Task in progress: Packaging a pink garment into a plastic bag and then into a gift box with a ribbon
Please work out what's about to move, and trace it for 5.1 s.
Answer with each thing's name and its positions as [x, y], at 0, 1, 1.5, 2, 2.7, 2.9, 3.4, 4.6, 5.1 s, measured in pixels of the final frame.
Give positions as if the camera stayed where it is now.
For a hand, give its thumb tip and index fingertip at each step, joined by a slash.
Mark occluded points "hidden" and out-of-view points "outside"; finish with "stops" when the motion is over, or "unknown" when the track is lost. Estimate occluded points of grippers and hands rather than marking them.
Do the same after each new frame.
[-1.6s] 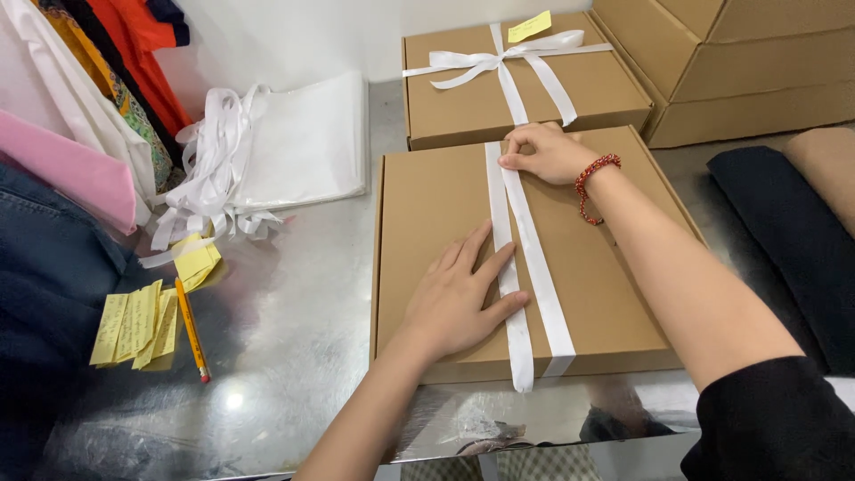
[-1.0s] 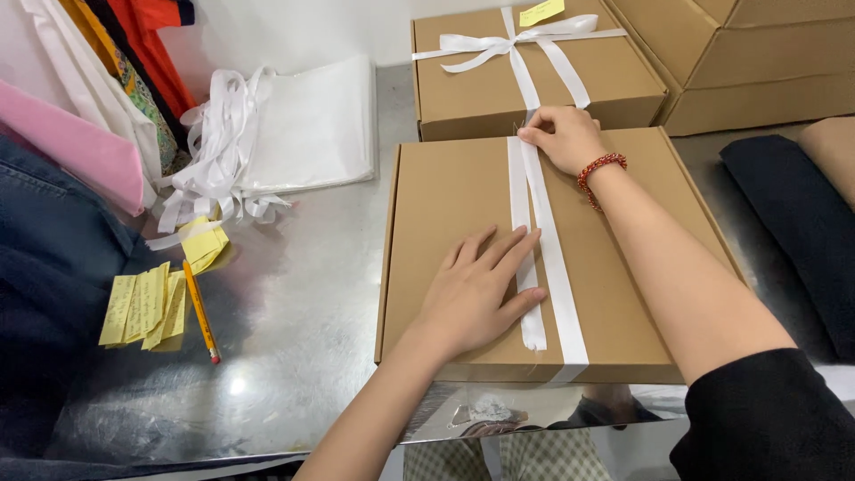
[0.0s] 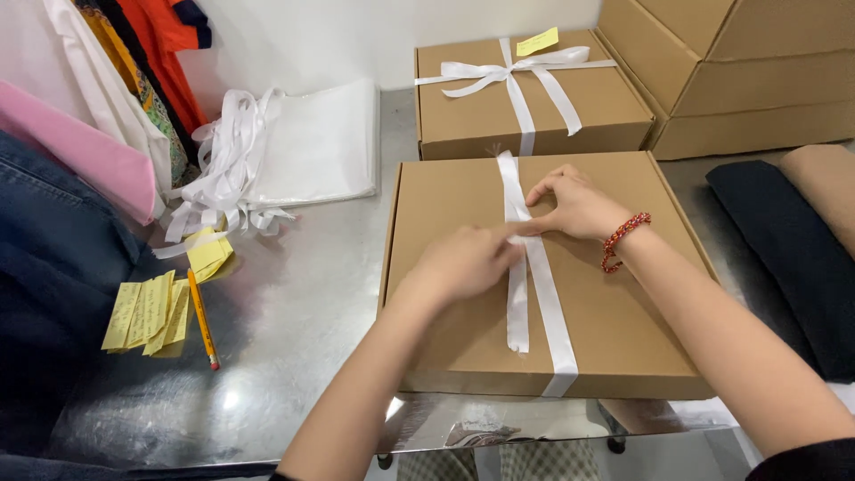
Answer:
white satin ribbon: [525, 237] [524, 229] [528, 219] [558, 226] [521, 218] [520, 215] [524, 221] [528, 229] [536, 232]
left hand: [514, 252]/[521, 236] [524, 211]/[507, 193] [516, 190]/[502, 189] [523, 205]/[507, 217] [540, 197]/[515, 229] [527, 193]/[519, 226] [516, 199]/[525, 214] [536, 220]/[519, 227] [545, 224]/[536, 235]
right hand: [521, 235]/[528, 207] [520, 235]/[538, 198] [529, 219]/[531, 208] [553, 172]/[552, 176] [497, 148]/[502, 148] [515, 148]/[520, 157] [523, 190]/[521, 187] [568, 227]/[564, 232] [559, 220]/[549, 220]

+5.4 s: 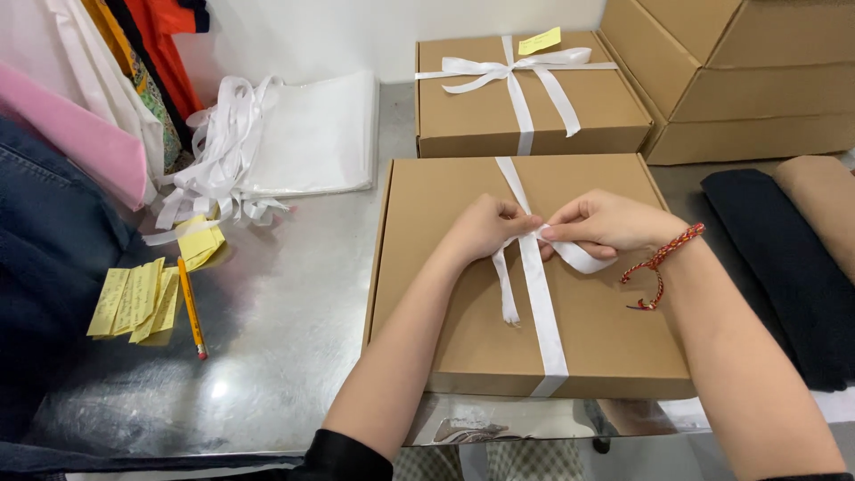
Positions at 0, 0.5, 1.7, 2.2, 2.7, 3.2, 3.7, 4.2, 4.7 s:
left hand: [540, 225]/[529, 237] [515, 237]/[502, 246] [497, 231]/[488, 236] [513, 215]/[504, 231] [526, 197]/[523, 214] [533, 223]/[536, 217] [547, 238]/[547, 226] [543, 234]/[544, 225] [546, 225]/[546, 228]
right hand: [548, 236]/[541, 248] [563, 227]/[532, 208] [550, 241]/[553, 263] [537, 256]/[540, 274] [536, 224]/[526, 246] [541, 235]/[530, 230] [545, 240]/[524, 229] [545, 243]/[546, 225] [546, 240]/[552, 211]

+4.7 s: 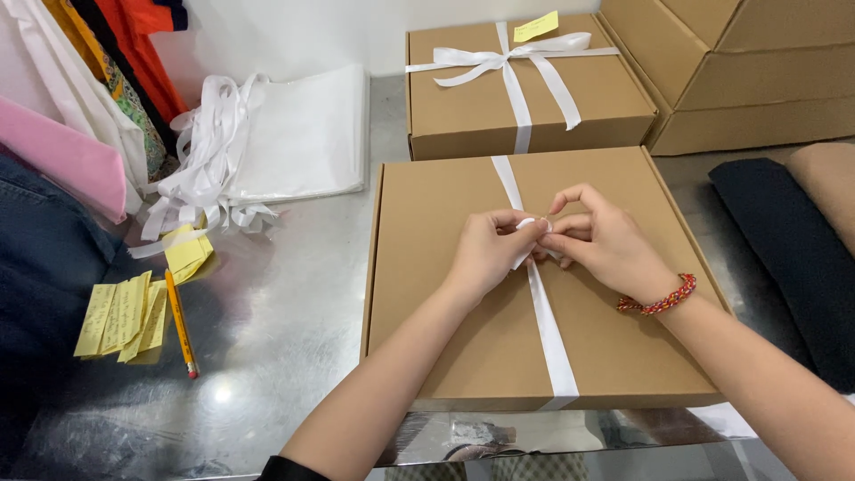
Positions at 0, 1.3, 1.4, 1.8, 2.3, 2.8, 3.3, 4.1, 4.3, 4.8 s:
white satin ribbon: [532, 238] [536, 251] stops
left hand: [548, 227]/[547, 230] [537, 255]/[541, 231] [534, 252]/[535, 238] [532, 246]/[526, 241] [537, 246]/[532, 240] [531, 249]/[533, 240] [528, 248]/[532, 243] [513, 252]/[540, 252] [503, 250]/[542, 254] [494, 250]/[531, 257]
right hand: [548, 242]/[553, 211] [550, 246]/[550, 228] [551, 245]/[547, 231] [551, 240]/[546, 231] [545, 249]/[538, 229] [548, 244]/[539, 243] [554, 248]/[545, 245] [561, 254]/[559, 249] [565, 251]/[564, 246] [566, 249]/[566, 242]

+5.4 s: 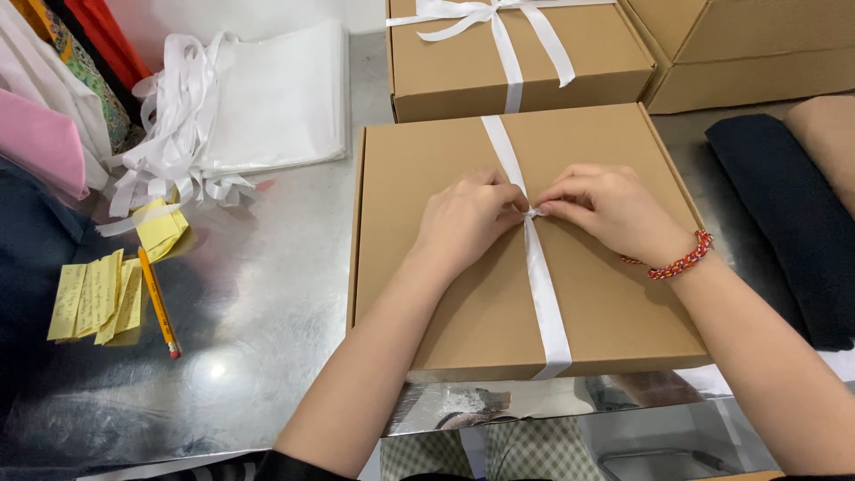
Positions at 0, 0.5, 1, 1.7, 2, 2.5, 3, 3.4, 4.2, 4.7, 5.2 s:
left hand: [515, 219]/[517, 214] [516, 222]/[521, 215] [521, 222]/[523, 216] [521, 215]/[521, 213] [528, 209]/[520, 211] [527, 204]/[526, 206] [530, 204]/[531, 204] [536, 212]/[530, 212] [525, 209]/[528, 215] stops

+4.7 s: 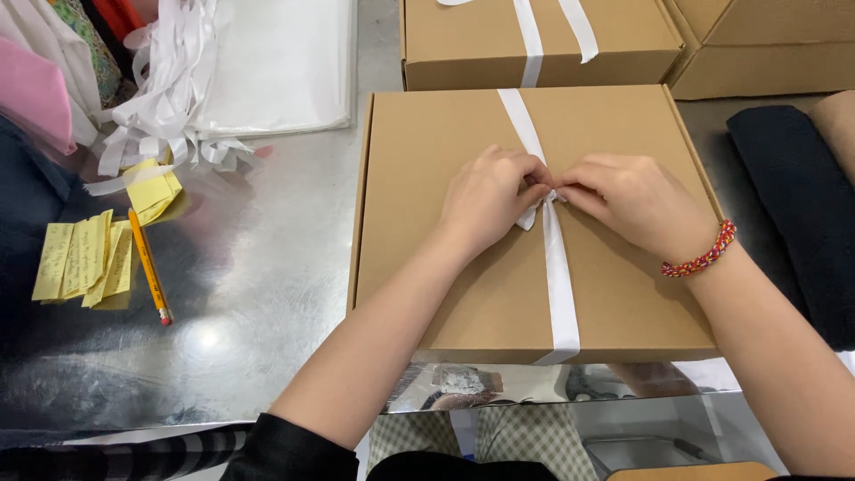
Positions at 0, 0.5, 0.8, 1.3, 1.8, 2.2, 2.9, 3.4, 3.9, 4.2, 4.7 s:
left hand: [544, 186]/[542, 194] [546, 187]/[544, 194] [546, 188]/[544, 195] [548, 188]/[546, 194] [550, 190]/[545, 193] [549, 192]/[546, 193] [550, 189]/[543, 189] [547, 192]/[541, 188] [542, 192]/[540, 193] [523, 165]/[522, 191] [506, 199]/[513, 189]
right hand: [563, 194]/[564, 190] [567, 190]/[566, 191] [562, 193]/[563, 190] [567, 190]/[571, 194] [567, 188]/[572, 196] [569, 187]/[573, 194] [570, 185]/[574, 192] [573, 186]/[574, 192] [593, 177]/[595, 179] [594, 156]/[582, 152] [565, 197]/[560, 190]

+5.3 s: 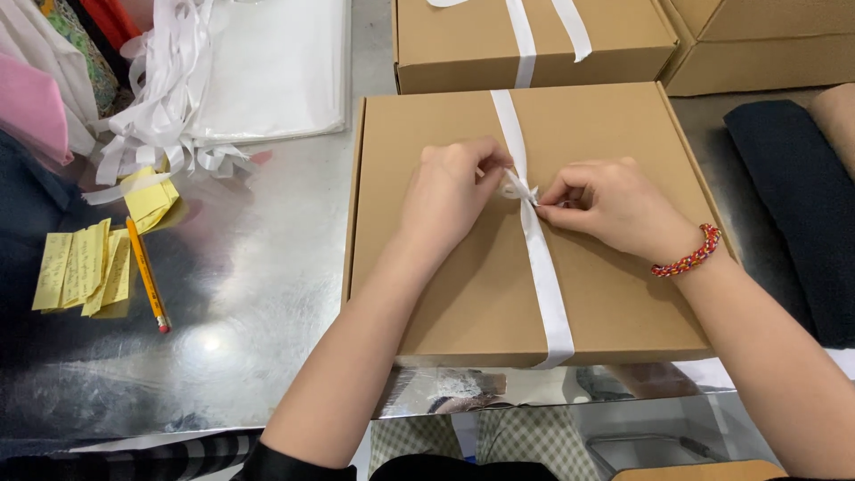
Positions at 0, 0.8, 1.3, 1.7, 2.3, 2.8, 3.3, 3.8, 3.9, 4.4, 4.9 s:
white satin ribbon: [526, 196] [524, 202] [519, 206] [513, 208] [515, 199] stops
left hand: [493, 177]/[504, 172] [508, 222]/[501, 200] [497, 211]/[509, 196] [492, 197]/[507, 185] [499, 185]/[516, 175] [499, 178]/[516, 169] [508, 185]/[517, 169] [509, 205]/[515, 196] [509, 206]/[514, 195] [499, 171]/[504, 164] [500, 198]/[496, 205]
right hand: [547, 214]/[545, 208] [544, 213]/[544, 208] [533, 206]/[524, 190] [527, 210]/[519, 202] [518, 223]/[512, 219] [535, 219]/[533, 204] [538, 217]/[540, 211] [546, 223]/[550, 220] [547, 230]/[554, 226] [558, 168]/[557, 189] [525, 194]/[530, 202]

